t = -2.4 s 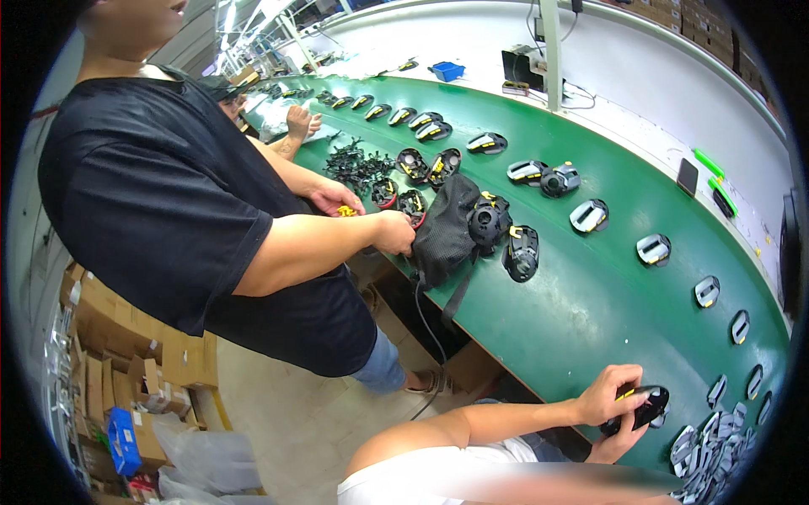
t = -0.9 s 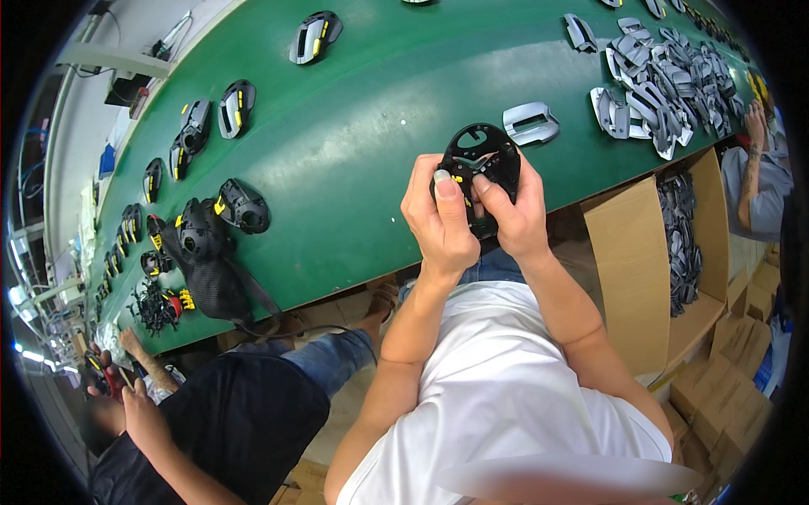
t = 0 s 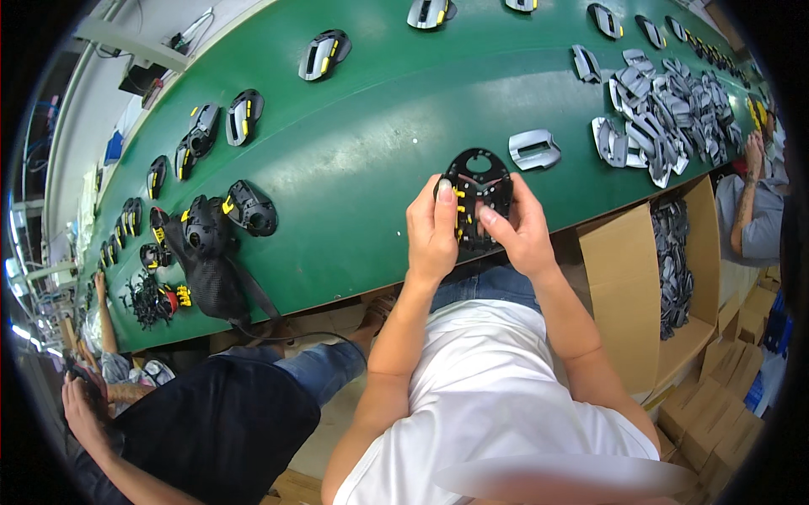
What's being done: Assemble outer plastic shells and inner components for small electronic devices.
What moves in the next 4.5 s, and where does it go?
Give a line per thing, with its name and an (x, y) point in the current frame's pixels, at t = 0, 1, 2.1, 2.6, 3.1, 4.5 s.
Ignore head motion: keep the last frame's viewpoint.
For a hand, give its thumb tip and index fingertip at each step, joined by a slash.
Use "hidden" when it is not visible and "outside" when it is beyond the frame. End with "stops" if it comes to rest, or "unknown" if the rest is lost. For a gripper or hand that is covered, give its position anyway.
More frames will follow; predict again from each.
black mouse shell with grey cover: (477, 196) (449, 18) stops
grey slotted plastic cover: (535, 149) (539, 151) (471, 176) (489, 214) (508, 233) (506, 229)
black mouse shell with yellow buttons: (250, 208) (250, 208) (263, 214) (349, 197) stops
left hand: (449, 188)/(460, 179) (447, 199)/(442, 195) (297, 217)/(263, 209) (475, 201)/(468, 196) (494, 205)/(495, 228) (493, 205)/(492, 228)
right hand: (486, 212)/(490, 197) (549, 167)/(536, 124) (481, 173)/(476, 147) (499, 194)/(491, 188) (515, 199)/(509, 226) (518, 199)/(511, 226)

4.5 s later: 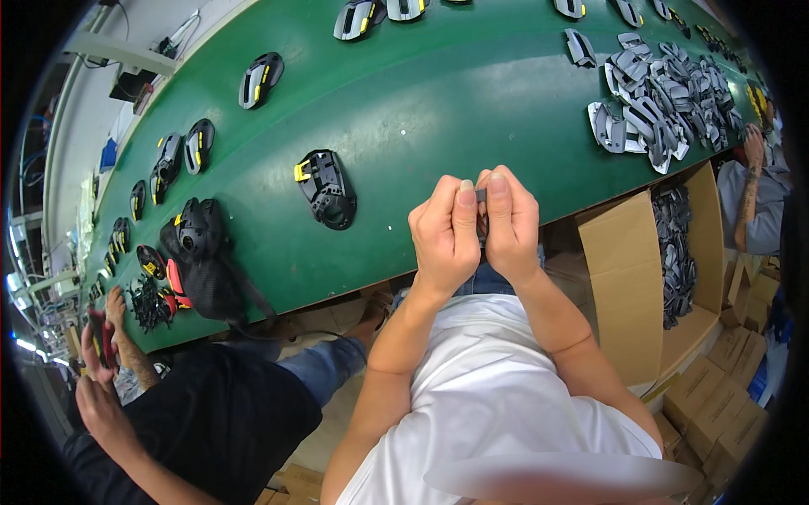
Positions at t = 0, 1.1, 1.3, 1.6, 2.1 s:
grey slotted plastic cover: (482, 208) (496, 211) (494, 207) (495, 197) (520, 184)
left hand: (469, 185)/(471, 209) (486, 186)/(485, 201) (482, 181)/(486, 198) (488, 171)/(486, 196) (506, 165)/(509, 186)
right hand: (495, 178)/(491, 206) (517, 176)/(503, 209) (513, 174)/(503, 207) (510, 167)/(506, 197) (545, 161)/(528, 192)

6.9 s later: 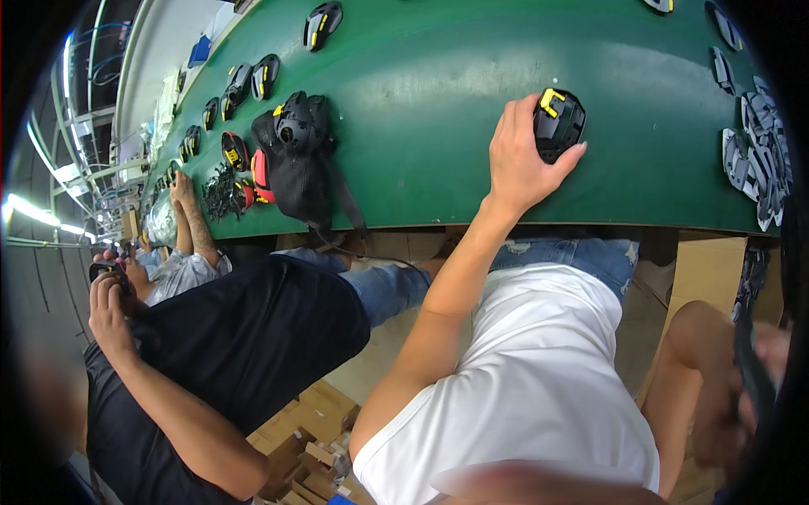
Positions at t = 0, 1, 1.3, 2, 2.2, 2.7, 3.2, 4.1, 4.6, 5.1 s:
grey slotted plastic cover: hidden (606, 153) (593, 158) (594, 182) (595, 174) hidden hidden hidden hidden hidden
black mouse shell with yellow buttons: (557, 125) (575, 150) (587, 160) (586, 184) (587, 177) (601, 158) (600, 168) (609, 185) (610, 180) (641, 163)
left hand: (567, 147)/(525, 100) (602, 184)/(573, 120) (614, 201)/(584, 127) (597, 163)/(586, 152) (601, 160)/(590, 151) (595, 145)/(613, 136) (608, 154)/(609, 146) (604, 161)/(609, 162) (617, 166)/(614, 160) (628, 148)/(620, 144)
right hand: (732, 353)/(758, 333) (631, 153)/(629, 128) (617, 155)/(623, 127) (614, 186)/(615, 165) (612, 198)/(620, 164) (630, 216)/(626, 207) (650, 193)/(642, 167) (635, 193)/(634, 178) (633, 183)/(633, 173) (647, 183)/(643, 154)

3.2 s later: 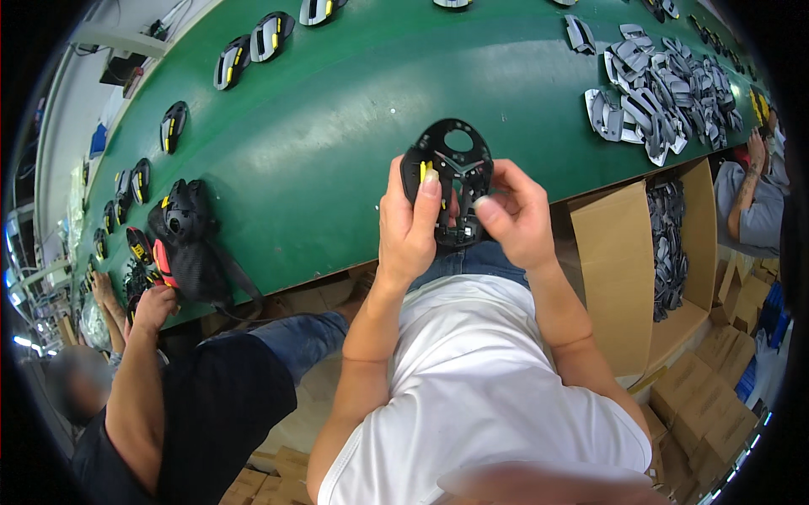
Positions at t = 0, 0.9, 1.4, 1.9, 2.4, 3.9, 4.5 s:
grey slotted plastic cover: hidden hidden hidden hidden (315, 27) (267, 29) (267, 29)
black mouse shell with yellow buttons: (447, 182) (462, 191) (465, 185) (456, 180) (317, 22) (274, 26) (274, 26)
black mouse shell with yellow buttons: hidden hidden hidden hidden hidden (325, 152) (366, 159)
black mouse shell with yellow buttons: hidden hidden hidden hidden hidden (245, 158) (294, 156)
left hand: (432, 174)/(438, 164) (428, 183)/(441, 179) (441, 183)/(444, 175) (455, 159)/(451, 156) (355, 200)/(357, 190) (289, 161)/(242, 149) (404, 171)/(361, 140)
right hand: (487, 194)/(477, 170) (475, 198)/(474, 183) (470, 190)/(471, 178) (488, 183)/(480, 155) (377, 86)/(387, 24) (514, 167)/(509, 155) (569, 128)/(583, 113)

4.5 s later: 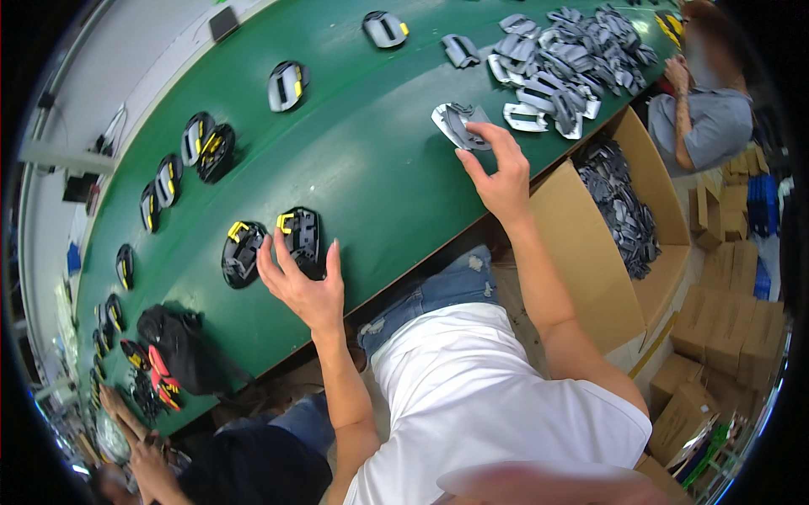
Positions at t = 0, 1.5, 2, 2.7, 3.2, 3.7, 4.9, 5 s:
grey slotted plastic cover: (470, 128) (424, 229) (413, 256) (409, 247) (401, 246) hidden (422, 240) (411, 243)
grey slotted plastic cover: (450, 122) (413, 142) stops
left hand: (332, 243)/(286, 227) (407, 214)/(411, 213) (390, 227)/(403, 252) (385, 225)/(399, 242) (380, 225)/(394, 246) (386, 213)/(391, 232) (399, 216)/(412, 227) (381, 222)/(382, 221)
right hand: (466, 150)/(473, 131) (433, 229)/(422, 230) (410, 219)/(426, 241) (414, 214)/(416, 234) (404, 217)/(415, 239) (393, 227)/(408, 239) (435, 200)/(432, 232) (430, 205)/(424, 226)

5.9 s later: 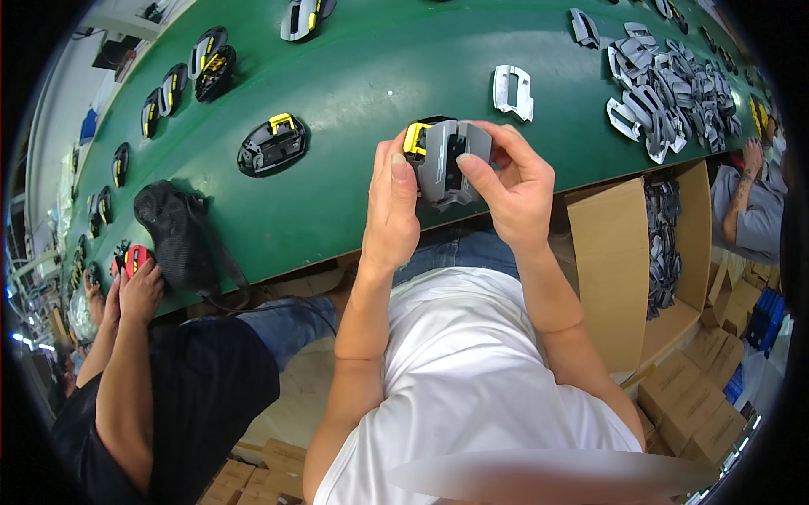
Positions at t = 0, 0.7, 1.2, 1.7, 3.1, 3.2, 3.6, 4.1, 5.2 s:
black mouse shell with yellow buttons: (432, 158) (460, 164) (465, 180) (478, 196) (480, 165) (479, 168) (479, 169) (478, 170) outside
grey slotted plastic cover: (455, 162) (467, 162) (472, 178) (486, 190) hidden hidden hidden hidden outside
left hand: (397, 154)/(421, 132) (459, 163)/(452, 147) (468, 180)/(453, 162) (484, 204)/(461, 174) (462, 160)/(423, 113) (461, 165)/(427, 118) (460, 166)/(430, 129) (462, 175)/(431, 132) (380, 148)/(370, 129)
right hand: (464, 164)/(471, 130) (477, 157)/(477, 141) (487, 179)/(477, 171) (490, 210)/(489, 187) (503, 183)/(491, 154) (506, 186)/(496, 157) (496, 179)/(491, 157) (482, 179)/(487, 166) (459, 17)/(496, 4)

